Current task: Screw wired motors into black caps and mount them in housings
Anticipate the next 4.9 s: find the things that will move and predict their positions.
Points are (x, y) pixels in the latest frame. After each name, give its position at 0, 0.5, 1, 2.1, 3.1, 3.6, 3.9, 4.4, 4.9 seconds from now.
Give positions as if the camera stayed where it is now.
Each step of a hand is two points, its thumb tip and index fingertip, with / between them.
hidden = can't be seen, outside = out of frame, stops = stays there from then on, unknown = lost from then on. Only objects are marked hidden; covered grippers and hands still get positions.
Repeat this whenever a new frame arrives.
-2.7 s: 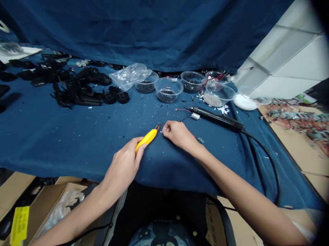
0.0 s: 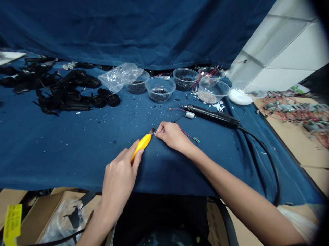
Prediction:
yellow utility knife: (140, 147) (143, 147) (138, 147) (138, 147) (137, 148) (119, 133) (117, 141) stops
tiny white plastic sleeve: (154, 133) (155, 132) (155, 132) (155, 133) (155, 133) (155, 131) (149, 138) (149, 136) (150, 135)
left hand: (141, 152)/(139, 140) (143, 155)/(142, 142) (138, 153)/(138, 141) (139, 153)/(139, 141) (138, 153)/(139, 142) (120, 142)/(117, 128) (145, 142)/(145, 131) (148, 138)/(146, 133) (148, 136)/(147, 134)
right hand: (159, 134)/(158, 135) (159, 133)/(158, 135) (160, 134)/(158, 135) (159, 134)/(158, 136) (159, 134)/(158, 135) (159, 133)/(158, 134) (153, 140)/(153, 139) (151, 139)/(153, 137) (151, 137)/(151, 137)

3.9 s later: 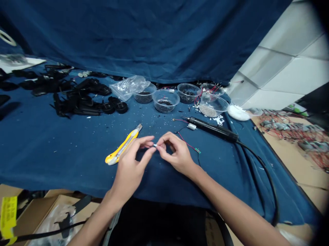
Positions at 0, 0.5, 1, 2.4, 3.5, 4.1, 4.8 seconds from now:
small silver motor with wires: (192, 126) (192, 126) (192, 126) (190, 126) (212, 123) (194, 133) (193, 134)
left hand: (152, 149)/(153, 139) (155, 146)/(154, 141) (156, 144)/(154, 142) (167, 132)/(167, 133) (188, 139)/(188, 139) (189, 141)/(184, 140) (186, 139)/(184, 140)
right hand: (158, 148)/(159, 146) (158, 147)/(159, 145) (159, 145)/(158, 145) (190, 129)/(189, 125) (206, 121)/(204, 121) (189, 134)/(190, 134) (188, 135)/(193, 137)

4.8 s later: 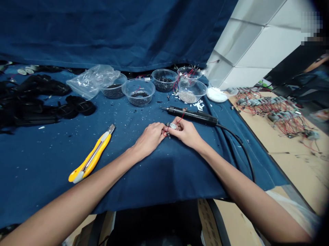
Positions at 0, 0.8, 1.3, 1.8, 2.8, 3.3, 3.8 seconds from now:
small silver motor with wires: (173, 126) (173, 128) (173, 128) (171, 128) (170, 126) (159, 130) (162, 131)
left hand: (167, 133)/(165, 134) (166, 134)/(165, 135) (166, 133)/(164, 135) (166, 134)/(166, 135) (166, 124)/(173, 121) (166, 132)/(172, 121) (167, 132)/(169, 134)
right hand: (166, 129)/(173, 130) (166, 131)/(173, 130) (165, 131)/(173, 130) (164, 132)/(172, 131) (165, 130)/(168, 131) (171, 133)/(166, 129) (182, 122)/(174, 115)

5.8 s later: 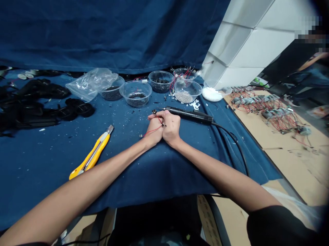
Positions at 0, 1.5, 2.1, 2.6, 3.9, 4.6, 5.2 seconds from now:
small silver motor with wires: hidden hidden hidden (150, 131) (157, 117) (156, 110) (159, 110)
round black plastic cap: (86, 110) (86, 110) (86, 110) (86, 110) (73, 104) (144, 99) (151, 106)
left hand: (174, 122)/(166, 128) (172, 122)/(166, 128) (165, 132)/(164, 123) (157, 168)/(146, 147) (87, 111)/(80, 100) (146, 101)/(139, 90) (158, 116)/(151, 103)
right hand: (165, 111)/(149, 118) (167, 113)/(151, 117) (179, 116)/(171, 116) (143, 140)/(153, 139) (154, 115)/(155, 117) (156, 113)/(154, 110) (159, 110)/(158, 109)

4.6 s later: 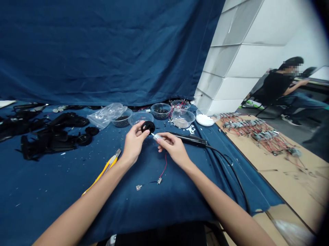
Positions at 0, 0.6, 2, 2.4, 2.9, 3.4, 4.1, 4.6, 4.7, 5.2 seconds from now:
small silver motor with wires: (157, 137) (159, 137) (156, 140) (154, 144) (152, 144) (149, 146) (151, 141) (160, 136) stops
round black plastic cap: (148, 128) (154, 133) (149, 139) (150, 143) (146, 142) (146, 143) (153, 136) (157, 135) stops
left hand: (150, 131)/(145, 122) (159, 142)/(153, 132) (157, 144)/(150, 135) (149, 136)/(152, 135) (145, 137)/(150, 137) (145, 133)/(153, 133) (151, 134)/(152, 136) (154, 140)/(153, 132) (155, 140)/(154, 133) (158, 141)/(156, 142)
right hand: (157, 140)/(156, 137) (159, 138)/(159, 136) (156, 143)/(156, 139) (153, 147)/(151, 141) (150, 148)/(147, 145) (155, 143)/(153, 134) (158, 140)/(158, 130) (161, 135)/(159, 127) (163, 134)/(160, 125) (159, 142)/(154, 131)

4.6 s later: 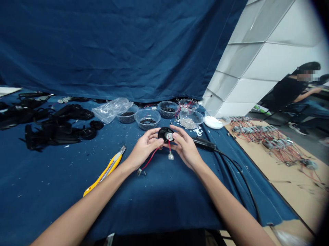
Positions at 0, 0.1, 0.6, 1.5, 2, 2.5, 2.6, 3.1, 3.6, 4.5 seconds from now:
small silver motor with wires: (170, 137) (169, 137) (172, 139) (168, 142) (165, 142) (167, 143) (169, 144) hidden hidden hidden
round black plastic cap: (166, 135) (165, 135) (166, 137) (167, 137) (165, 138) (162, 140) (164, 142) (163, 151) (163, 153) (164, 158)
left hand: (163, 140)/(161, 131) (164, 141)/(162, 132) (168, 142)/(165, 143) (168, 148)/(164, 133) (167, 147)/(164, 137) (163, 147)/(160, 145) (164, 151)/(164, 144) (173, 161)/(168, 137) (172, 160)/(169, 140) (171, 164)/(172, 145)
right hand: (172, 135)/(169, 127) (174, 135)/(170, 124) (169, 143)/(164, 131) (169, 144)/(168, 131) (167, 143)/(166, 132) (164, 148)/(166, 145) (164, 151)/(168, 149) (160, 159)/(158, 148) (163, 156)/(163, 159) (164, 158)/(163, 158)

